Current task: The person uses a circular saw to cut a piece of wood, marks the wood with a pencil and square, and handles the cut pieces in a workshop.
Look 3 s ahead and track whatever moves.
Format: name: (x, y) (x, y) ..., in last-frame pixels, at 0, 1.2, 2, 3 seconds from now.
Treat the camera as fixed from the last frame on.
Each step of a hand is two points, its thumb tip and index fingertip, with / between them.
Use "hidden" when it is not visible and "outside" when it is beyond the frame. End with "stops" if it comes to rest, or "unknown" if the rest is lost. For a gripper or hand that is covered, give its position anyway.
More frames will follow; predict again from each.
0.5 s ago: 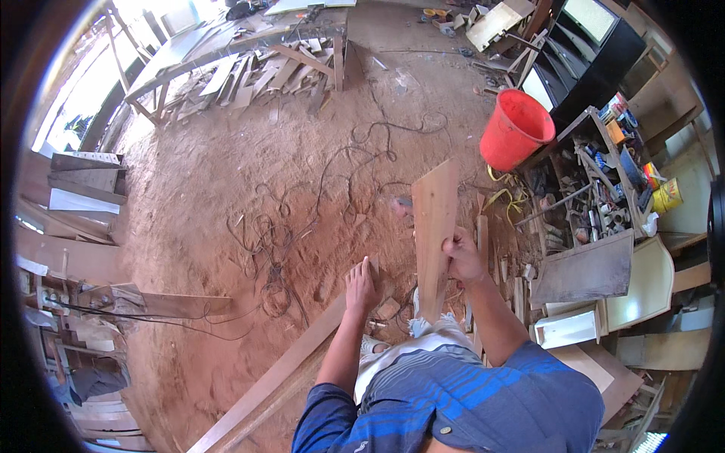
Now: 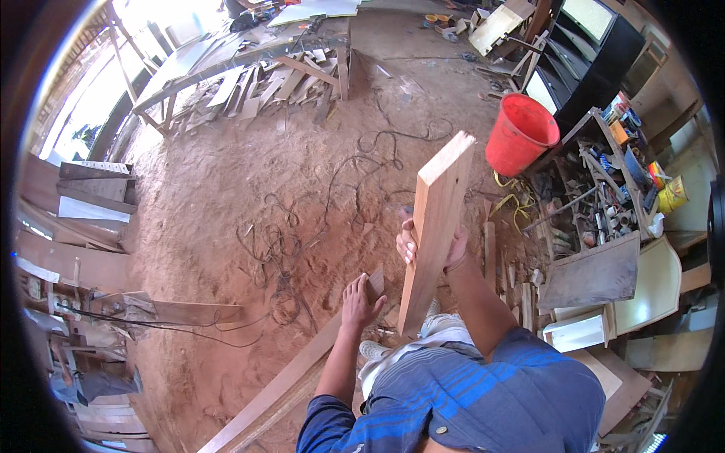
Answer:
short wooden board with angled end: (436, 226) (340, 249) (332, 281) (343, 260)
left hand: (384, 299)/(362, 273) (360, 338)/(345, 323) (331, 346)/(335, 339) (352, 343)/(323, 341)
right hand: (458, 221)/(401, 224) (353, 188)/(326, 208) (337, 208)/(329, 224) (373, 211)/(332, 223)

